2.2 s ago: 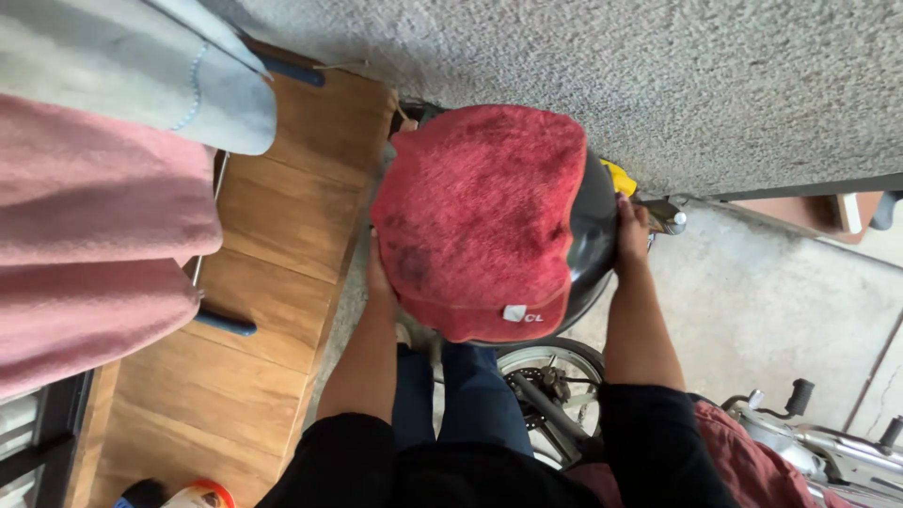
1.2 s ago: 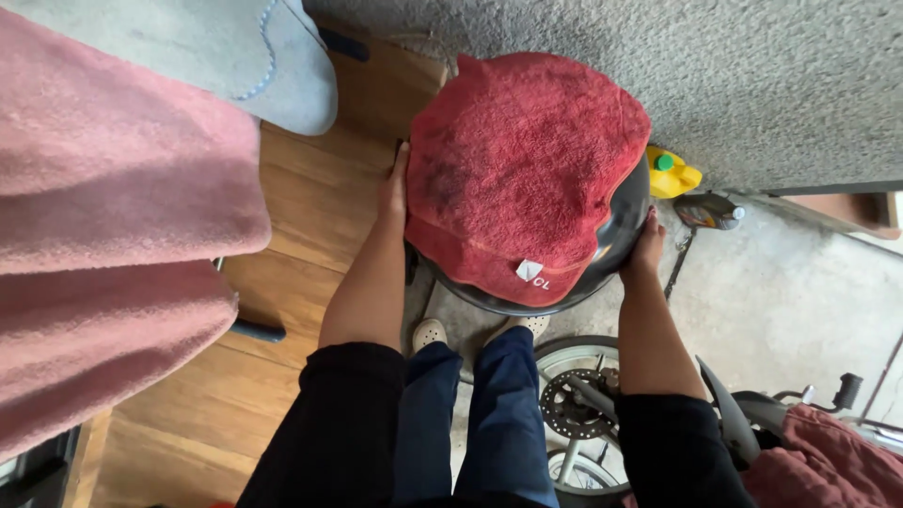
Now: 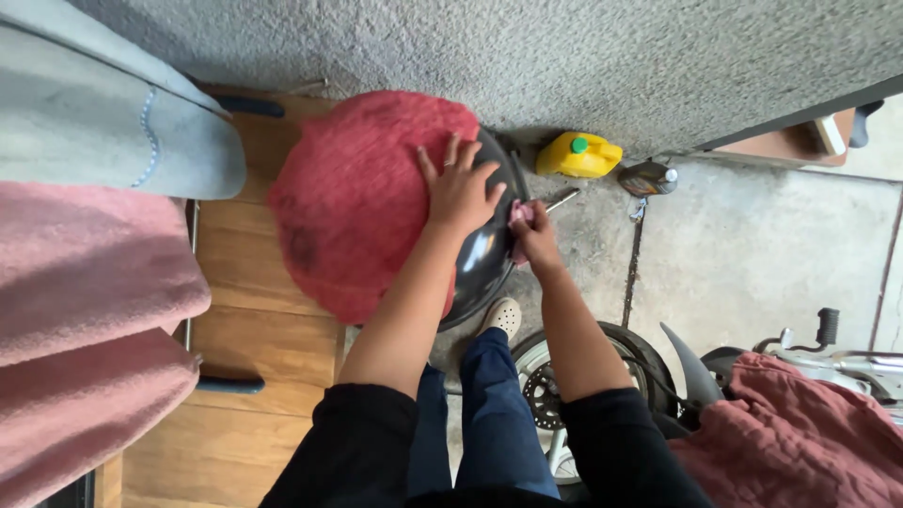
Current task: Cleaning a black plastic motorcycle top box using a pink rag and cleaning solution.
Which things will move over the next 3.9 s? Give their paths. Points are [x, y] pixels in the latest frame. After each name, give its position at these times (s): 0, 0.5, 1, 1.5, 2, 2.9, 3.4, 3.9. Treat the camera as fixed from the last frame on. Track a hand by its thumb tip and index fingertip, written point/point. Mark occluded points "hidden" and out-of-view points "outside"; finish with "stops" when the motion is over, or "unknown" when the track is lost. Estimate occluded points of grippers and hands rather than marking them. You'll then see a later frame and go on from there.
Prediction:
red towel: [370, 205] [370, 205] [370, 205] [353, 242] [297, 288] [319, 225] [346, 197] [322, 267]
small pink rag: [522, 219] [505, 180] [521, 187] [504, 207] [410, 247] [453, 196] [477, 168] [368, 219]
left hand: [502, 184]/[497, 164] [468, 176]/[457, 154] [477, 188]/[472, 167] [425, 229]/[388, 193] [276, 280]/[269, 267] [351, 229]/[334, 208] [357, 204]/[343, 190] [345, 243]/[321, 246]
right hand: [517, 212]/[521, 210] [498, 178]/[503, 172] [515, 181]/[522, 182] [508, 194]/[517, 190] [418, 251]/[410, 232] [449, 222]/[459, 190] [479, 187]/[483, 159] [375, 241]/[381, 201]

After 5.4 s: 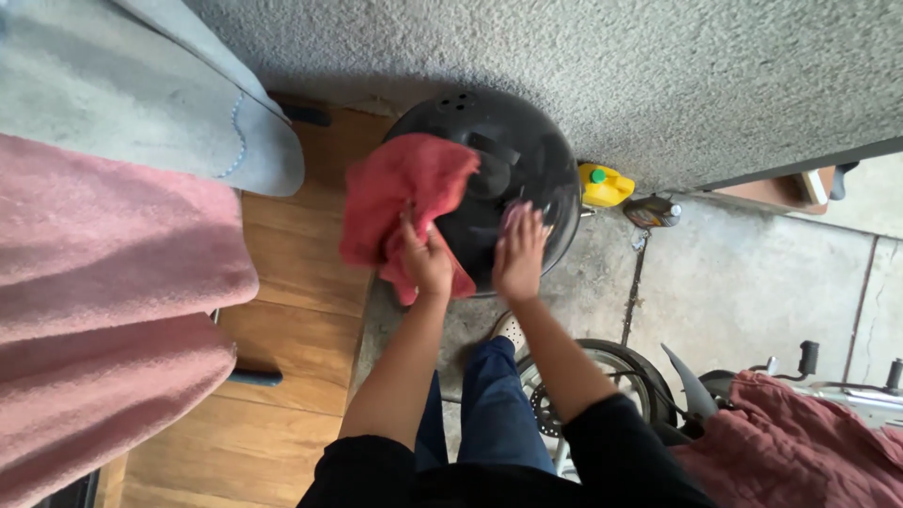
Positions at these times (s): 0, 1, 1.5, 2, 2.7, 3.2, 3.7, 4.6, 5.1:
red towel: [405, 209] [433, 183] [428, 187] [424, 183] [420, 187] [419, 186] [421, 186] [424, 185] [428, 179]
small pink rag: [516, 220] [524, 94] [536, 175] [531, 220] [479, 170] [496, 191] [516, 214] [498, 211] [490, 185]
left hand: [429, 221]/[404, 203] [440, 206]/[418, 201] [432, 200]/[409, 197] [430, 197]/[410, 196] [415, 204]/[412, 191] [417, 204]/[407, 196] [441, 194]/[422, 184] [444, 195]/[424, 181] [444, 195]/[428, 178]
right hand: [510, 238]/[529, 210] [535, 110]/[518, 91] [536, 193]/[531, 170] [519, 238]/[515, 215] [463, 191]/[470, 159] [469, 218]/[461, 197] [525, 220]/[522, 201] [479, 238]/[486, 229] [476, 213]/[486, 203]

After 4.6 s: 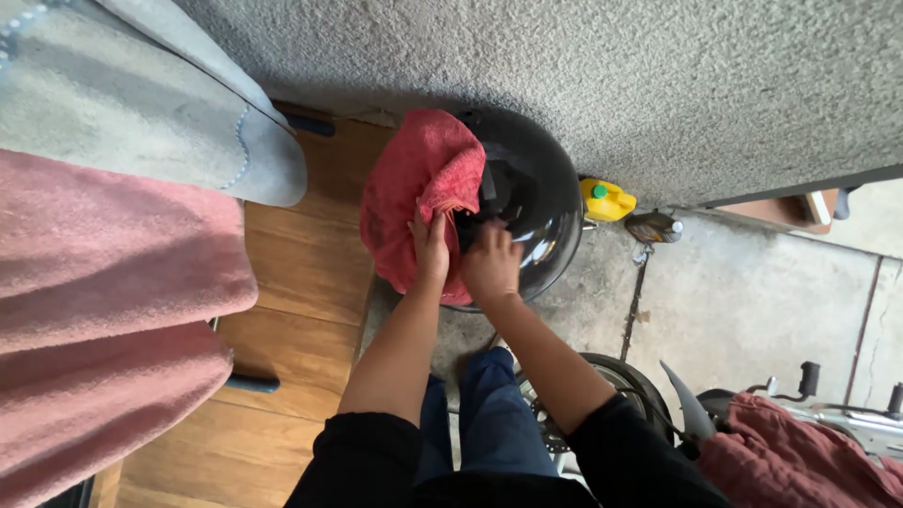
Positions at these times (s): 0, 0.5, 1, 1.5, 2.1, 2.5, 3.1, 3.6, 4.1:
red towel: [419, 200] [423, 194] [424, 198] [429, 192] [452, 173] [450, 178] [473, 181] [472, 185] [458, 190]
small pink rag: [492, 229] [485, 202] [514, 167] [509, 134] [510, 110] [577, 210] [587, 245] [528, 301] [421, 301]
left hand: [439, 211]/[420, 196] [439, 211]/[424, 193] [434, 212]/[417, 208] [444, 204]/[424, 195] [498, 176]/[482, 155] [497, 183]/[486, 159] [488, 254]/[459, 204] [477, 255]/[460, 209] [406, 261]/[409, 242]
right hand: [473, 255]/[481, 246] [471, 230]/[481, 219] [518, 183]/[522, 155] [510, 149]/[513, 121] [504, 122]/[510, 103] [566, 214]/[581, 204] [584, 251]/[592, 241] [510, 298]/[554, 289] [426, 316]/[423, 304]

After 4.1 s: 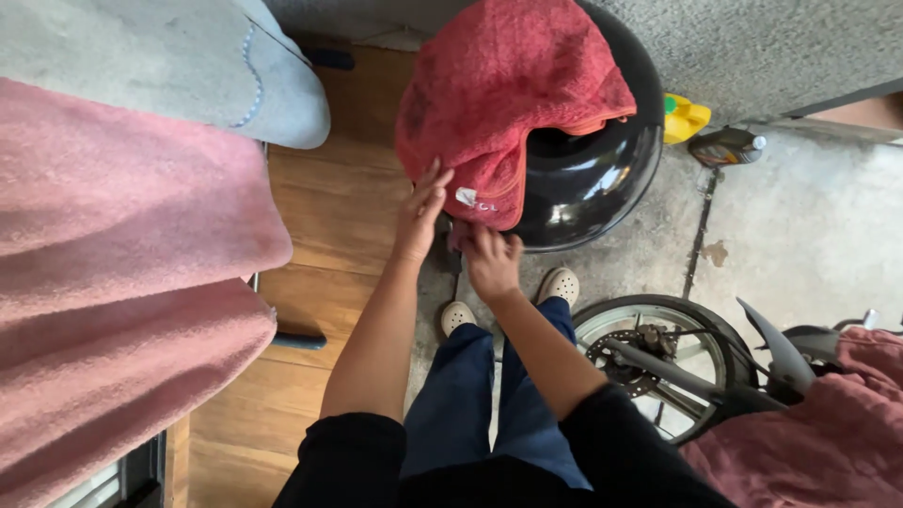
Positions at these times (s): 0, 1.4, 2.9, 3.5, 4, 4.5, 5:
red towel: [501, 99] [500, 94] [511, 94] [515, 90] [516, 92] [525, 84] [541, 76]
small pink rag: [463, 236] [541, 226] [650, 172] [618, 223] [519, 244] [662, 156] [675, 119]
left hand: [445, 189]/[447, 167] [511, 180]/[500, 136] [593, 175]/[592, 129] [566, 175]/[584, 137] [561, 183]/[579, 147] [574, 170]/[577, 140] [637, 130]/[583, 93]
right hand: [469, 252]/[465, 239] [502, 250]/[503, 229] [638, 179]/[658, 163] [594, 226]/[595, 221] [492, 237]/[513, 230] [639, 171]/[657, 147] [667, 126]/[660, 117]

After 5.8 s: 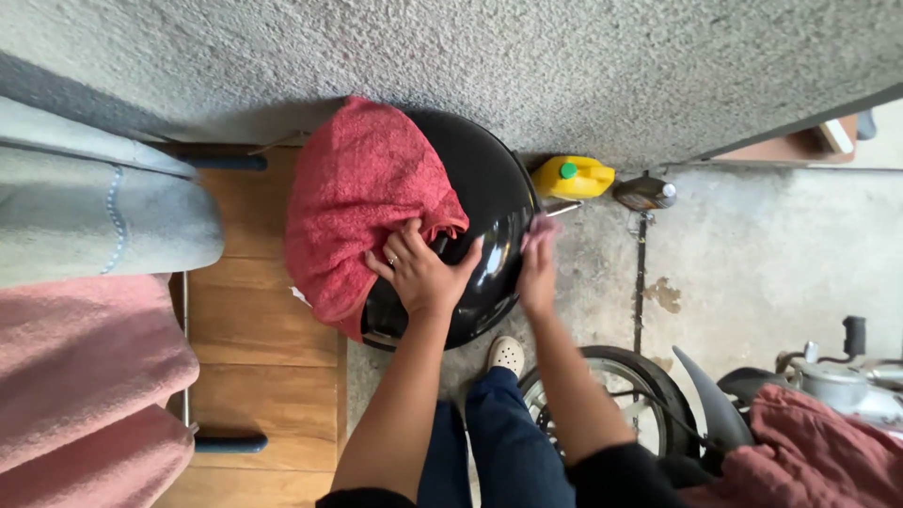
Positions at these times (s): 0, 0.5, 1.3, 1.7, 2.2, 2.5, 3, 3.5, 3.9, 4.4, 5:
red towel: [365, 209] [366, 209] [343, 186] [400, 129] [430, 245] [400, 235] [406, 221] [419, 227] stops
small pink rag: [538, 231] [496, 226] [424, 221] [571, 128] [552, 194] [478, 211] [386, 134] [338, 164] [313, 199] [301, 204] [301, 199]
left hand: [477, 241]/[415, 219] [414, 255]/[407, 223] [281, 230]/[256, 213] [267, 226]/[181, 182] [333, 285]/[324, 251] [379, 251]/[350, 223] [371, 237]/[319, 213] [379, 243]/[312, 214] [382, 243]/[311, 212] [379, 242]/[305, 212] [376, 236]/[301, 211]
right hand: [535, 239]/[538, 225] [463, 243]/[487, 217] [369, 256]/[385, 190] [546, 164]/[549, 174] [524, 255]/[526, 224] [435, 239]/[449, 204] [378, 125]/[391, 70] [347, 162]/[343, 146] [317, 197]/[328, 198] [311, 197]/[331, 193] [337, 138]/[358, 134]

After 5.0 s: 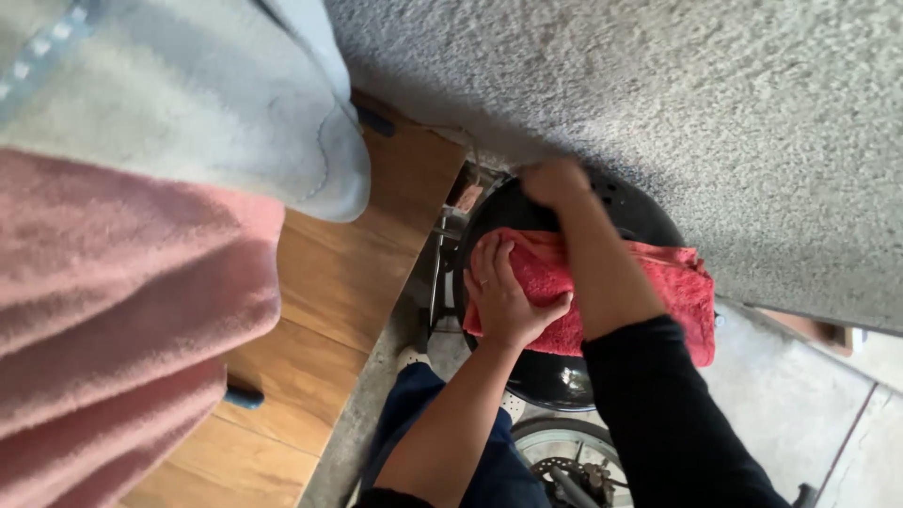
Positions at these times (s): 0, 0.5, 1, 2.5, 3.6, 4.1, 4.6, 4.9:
small pink rag: [473, 214] [489, 216] [455, 276] [635, 388] [659, 314] [657, 342] [661, 406] [681, 417]
yellow jug with green cap: [673, 286] [673, 286] [673, 286] [673, 286] [673, 286] [668, 305] [678, 354] [675, 357]
left hand: [567, 297]/[506, 241] [497, 328]/[449, 295] [479, 351]/[445, 321] [603, 428]/[616, 420] [641, 321]/[637, 313] [637, 319]/[634, 314] [679, 371]/[663, 360] [670, 371]/[664, 356]
right hand: [523, 171]/[534, 172] [449, 255]/[462, 249] [443, 330]/[448, 323] [622, 397]/[623, 388] [672, 301]/[701, 277] [662, 317]/[668, 307] [669, 379]/[668, 374] [690, 396]/[684, 380]

